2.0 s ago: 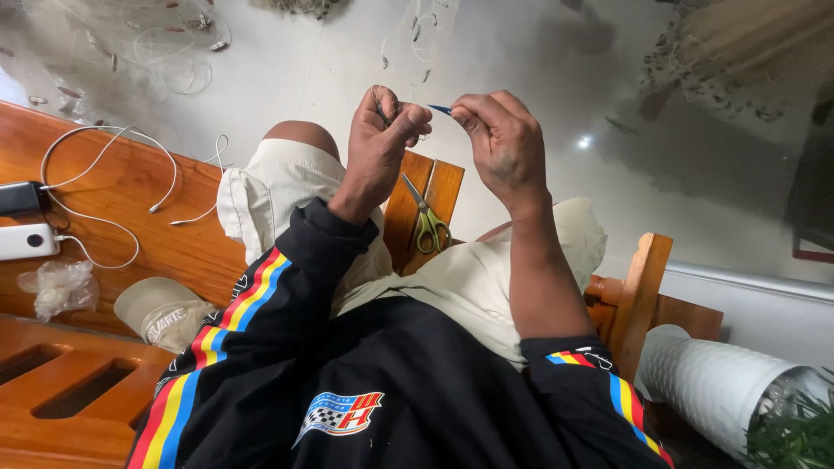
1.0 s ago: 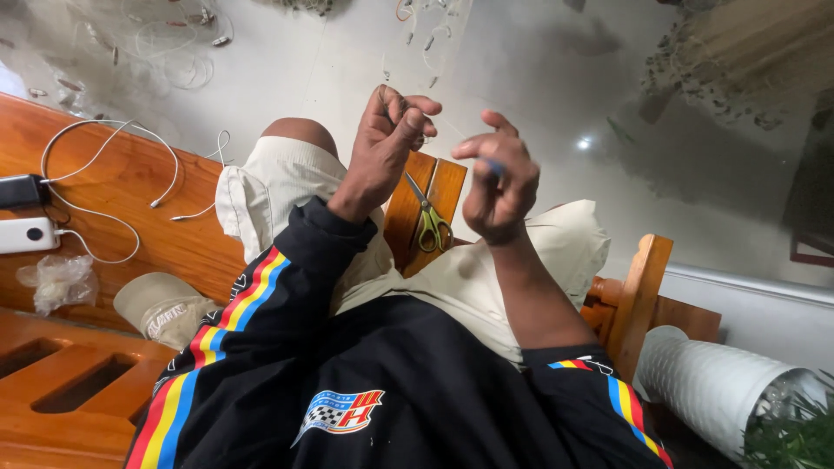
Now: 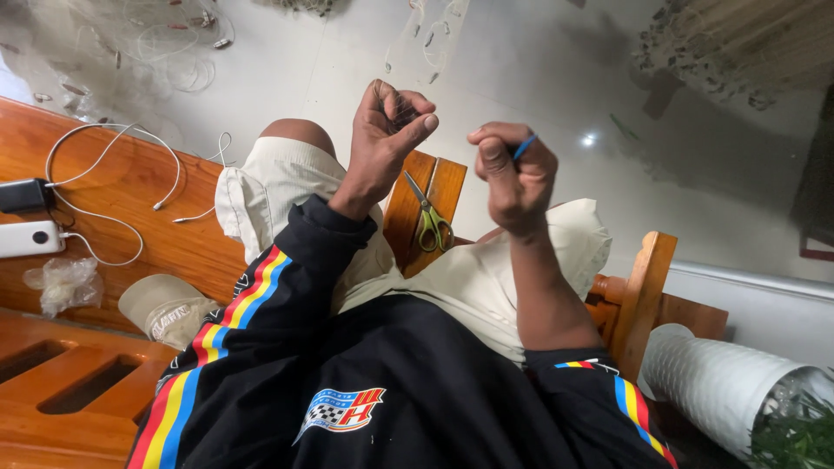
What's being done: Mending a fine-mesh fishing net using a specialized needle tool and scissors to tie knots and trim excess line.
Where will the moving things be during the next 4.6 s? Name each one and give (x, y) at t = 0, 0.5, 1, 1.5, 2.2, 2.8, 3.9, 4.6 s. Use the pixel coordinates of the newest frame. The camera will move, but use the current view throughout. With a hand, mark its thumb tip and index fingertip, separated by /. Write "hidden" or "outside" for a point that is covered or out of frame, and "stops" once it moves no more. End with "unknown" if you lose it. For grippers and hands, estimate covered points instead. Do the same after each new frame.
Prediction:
blue netting needle: (521, 150) (479, 116) (453, 123) (455, 108) (489, 241) (446, 122) (436, 117) (478, 126)
fine-mesh fishing net with sinkers: (425, 39) (410, 38) (421, 31) (425, 31) (425, 32) (414, 31) (419, 30) (408, 33)
left hand: (432, 118)/(390, 116) (392, 102)/(366, 97) (415, 112)/(378, 104) (438, 123)/(399, 110) (423, 119)/(382, 110) (390, 90)/(367, 100) (411, 108)/(379, 110) (398, 108)/(366, 110)
right hand: (487, 145)/(475, 146) (490, 124)/(461, 102) (456, 129)/(450, 116) (457, 116)/(469, 91) (475, 244)/(460, 239) (452, 127)/(439, 119) (432, 119)/(436, 88) (457, 124)/(462, 104)

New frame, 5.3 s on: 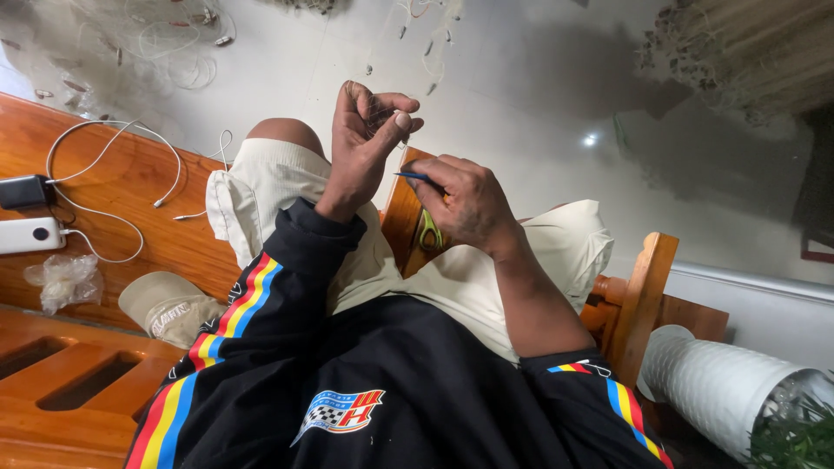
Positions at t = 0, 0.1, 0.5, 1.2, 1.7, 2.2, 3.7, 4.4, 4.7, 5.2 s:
blue netting needle: (422, 179) (422, 180) (461, 182) (480, 142) (491, 117) (481, 138) (440, 179) (423, 100) (427, 95) (411, 94)
fine-mesh fishing net with sinkers: (422, 36) (422, 40) (414, 41) (422, 32) (433, 32) (461, 44) (385, 27) (408, 22) (394, 22) (409, 25)
left hand: (404, 116)/(368, 116) (405, 117)/(369, 118) (413, 122)/(371, 122) (393, 97)/(382, 103) (392, 98)/(380, 89) (410, 57)/(455, 121) (374, 95)/(369, 71) (367, 71)/(364, 89) (372, 72)/(367, 92) (381, 72)/(376, 98)
right hand: (411, 179)/(406, 173) (411, 180)/(404, 174) (432, 178)/(420, 176) (455, 139)/(446, 137) (458, 102)/(484, 86) (434, 127)/(461, 113) (408, 171)/(402, 166) (418, 98)/(423, 97) (419, 89)/(425, 94) (422, 101)/(423, 87)

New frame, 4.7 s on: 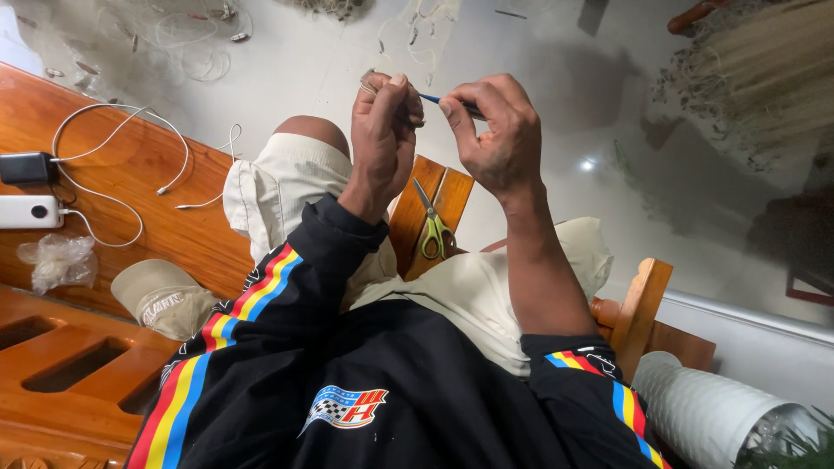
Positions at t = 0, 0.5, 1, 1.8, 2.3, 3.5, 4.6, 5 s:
blue netting needle: (453, 106) (440, 103) (478, 104) (443, 173) (455, 165) (434, 110) (473, 152) (461, 169)
fine-mesh fishing net with sinkers: (427, 34) (442, 38) (452, 38) (438, 45) (421, 46) (438, 38) (425, 50) (440, 51)
left hand: (402, 79)/(394, 98) (410, 80)/(403, 104) (416, 93)/(419, 113) (423, 108)/(389, 121) (420, 128)/(395, 118) (410, 88)/(412, 115) (408, 110)/(400, 129) (428, 112)/(397, 136)
right hand: (446, 99)/(451, 104) (449, 111)/(451, 97) (482, 113)/(474, 87) (425, 180)/(421, 170) (439, 179)/(430, 168) (423, 128)/(444, 91) (452, 165)/(452, 149) (436, 162)/(427, 165)

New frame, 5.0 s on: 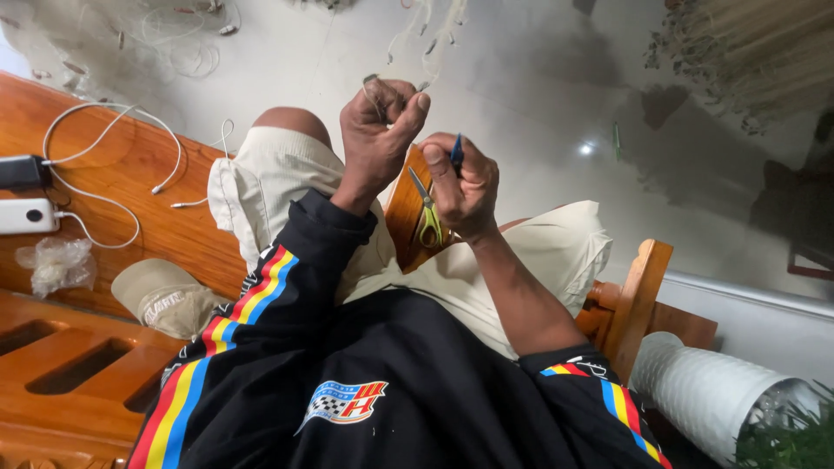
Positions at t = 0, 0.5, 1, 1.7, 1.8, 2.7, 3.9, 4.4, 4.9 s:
blue netting needle: (457, 155) (481, 112) (389, 108) (373, 102) (371, 104) (384, 117) (382, 111) (376, 112) (373, 112)
green-handled scissors: (427, 207) (427, 207) (427, 207) (431, 205) (430, 204) (488, 103) (469, 107) (481, 102) (464, 111)
fine-mesh fishing net with sinkers: (431, 34) (419, 31) (450, 29) (401, 19) (411, 18) (420, 21) (433, 29) (406, 28) (421, 32)
left hand: (422, 98)/(391, 124) (416, 120)/(405, 114) (357, 69)/(379, 92) (339, 59)/(370, 67) (347, 63)/(373, 69) (378, 82)/(398, 96) (377, 80)/(403, 91) (357, 73)/(384, 87) (364, 80)/(386, 94)
right hand: (432, 149)/(423, 152) (486, 136)/(487, 97) (474, 132)/(488, 115) (432, 234)/(438, 207) (436, 218)/(440, 203) (501, 120)/(510, 88) (480, 119)/(485, 91) (486, 126)/(498, 89) (470, 130)/(481, 97)

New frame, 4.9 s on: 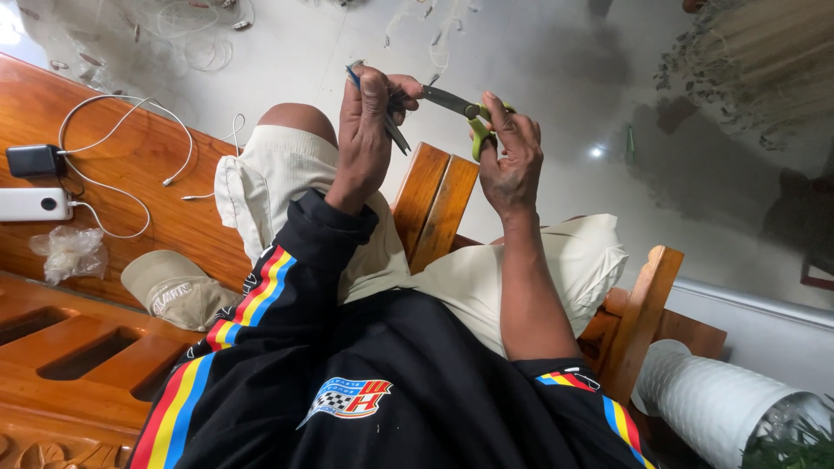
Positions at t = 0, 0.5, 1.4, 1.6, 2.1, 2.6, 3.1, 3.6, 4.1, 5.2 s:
blue netting needle: (379, 112) (381, 114) (380, 119) (373, 110) (377, 109) (379, 108) (381, 107) (373, 107) (354, 100) (427, 104)
green-handled scissors: (473, 112) (485, 108) (501, 104) (512, 101) (478, 116) (476, 115) (475, 116) (483, 115) (430, 194) (431, 213)
fine-mesh fishing net with sinkers: (430, 31) (410, 29) (421, 35) (420, 36) (435, 43) (413, 41) (420, 44) (417, 42) (411, 32) (430, 33)
left hand: (371, 80)/(393, 94) (358, 71)/(392, 74) (362, 74)/(390, 95) (411, 96)/(381, 99) (416, 108)/(386, 109) (415, 112)/(391, 111) (416, 110)/(393, 112) (408, 104)/(382, 105) (366, 73)/(348, 79) (436, 108)/(432, 92)
right hand: (478, 131)/(490, 98) (492, 130)/(502, 93) (503, 127)/(524, 92) (510, 127)/(533, 92) (501, 139)/(500, 100) (497, 135)/(499, 101) (507, 139)/(497, 101) (502, 144)/(498, 104) (444, 214)/(442, 200) (426, 111)/(426, 99)

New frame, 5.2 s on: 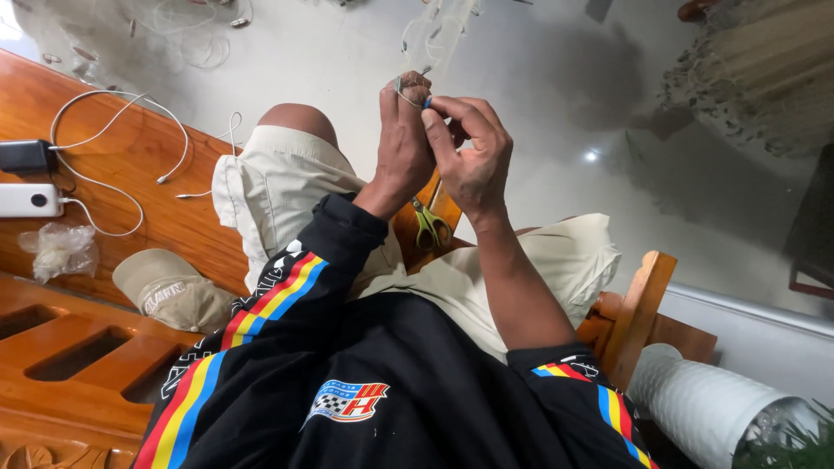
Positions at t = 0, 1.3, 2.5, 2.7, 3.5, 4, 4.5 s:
blue netting needle: (431, 107) (531, 115) (483, 117) (540, 102) (559, 125) (573, 127) (485, 137)
fine-mesh fishing net with sinkers: (435, 36) (402, 43) (467, 54) (454, 54) (429, 52) (428, 50) (436, 54)
left hand: (439, 111)/(436, 95) (347, 61)/(354, 68) (470, 160)/(437, 121) (452, 140)/(425, 116) (439, 124)/(409, 111) (437, 124)/(406, 114) (450, 126)/(415, 115)
right hand: (431, 114)/(430, 102) (544, 107)/(539, 87) (513, 100)/(509, 93) (578, 96)/(574, 91) (583, 96)/(565, 98) (593, 97)/(572, 104) (454, 135)/(453, 124)

